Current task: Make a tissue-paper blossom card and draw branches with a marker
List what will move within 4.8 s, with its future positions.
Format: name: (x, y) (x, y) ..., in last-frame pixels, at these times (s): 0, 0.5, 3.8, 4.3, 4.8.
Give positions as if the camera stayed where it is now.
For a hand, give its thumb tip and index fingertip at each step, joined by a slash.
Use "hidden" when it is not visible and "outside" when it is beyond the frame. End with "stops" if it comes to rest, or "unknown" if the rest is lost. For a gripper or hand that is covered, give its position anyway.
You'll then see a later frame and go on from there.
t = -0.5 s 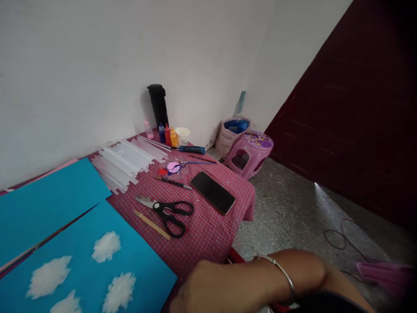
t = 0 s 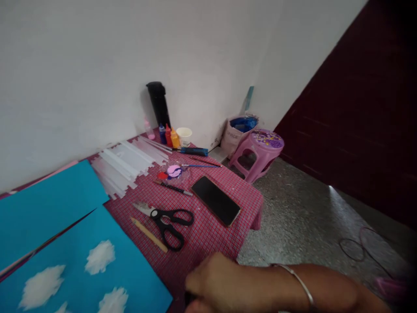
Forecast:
black marker with blue tip: hidden outside (109, 296) outside outside
right hand: outside outside (109, 287)/(91, 291) (107, 304)/(89, 311) outside

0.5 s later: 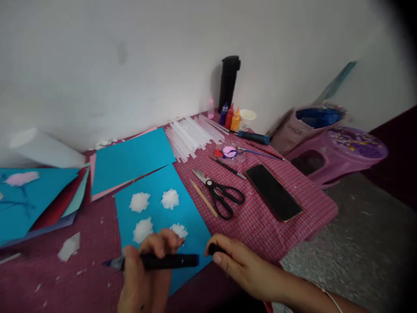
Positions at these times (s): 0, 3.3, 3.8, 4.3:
black marker with blue tip: (155, 261) (181, 226) (177, 234) (169, 247)
right hand: (211, 255)/(205, 258) (176, 221)/(167, 218) (176, 231)/(167, 229) (172, 245)/(162, 244)

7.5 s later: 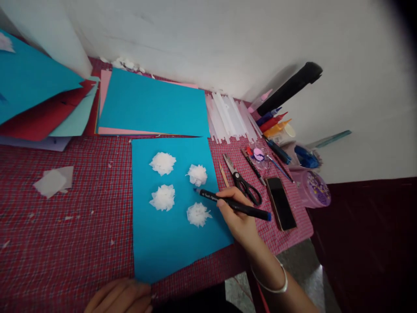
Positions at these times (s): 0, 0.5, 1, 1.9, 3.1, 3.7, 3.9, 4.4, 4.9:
black marker with blue tip: (233, 204) (251, 201) (266, 209) (289, 217) (303, 214) (302, 216) (306, 216) (264, 209) (254, 172)
wooden craft stick: (225, 177) (225, 177) (225, 177) (225, 177) (227, 189) (222, 191) (223, 189) (222, 209) (223, 202)
right hand: (221, 201)/(218, 200) (247, 196)/(243, 198) (276, 213)/(255, 207) (289, 217)/(270, 207) (299, 218)/(274, 207) (296, 220)/(272, 208) (297, 220)/(280, 208) (247, 212)/(243, 197) (245, 216)/(242, 180)

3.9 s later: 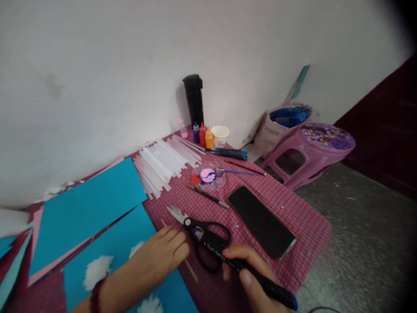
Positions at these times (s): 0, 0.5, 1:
black marker with blue tip: (242, 268) (201, 280) (148, 253)
wooden craft stick: (180, 253) outside outside
left hand: (177, 246)/(181, 255) outside/(133, 298) outside
right hand: (245, 273)/(226, 259) (198, 286)/(179, 270) outside/(126, 285)

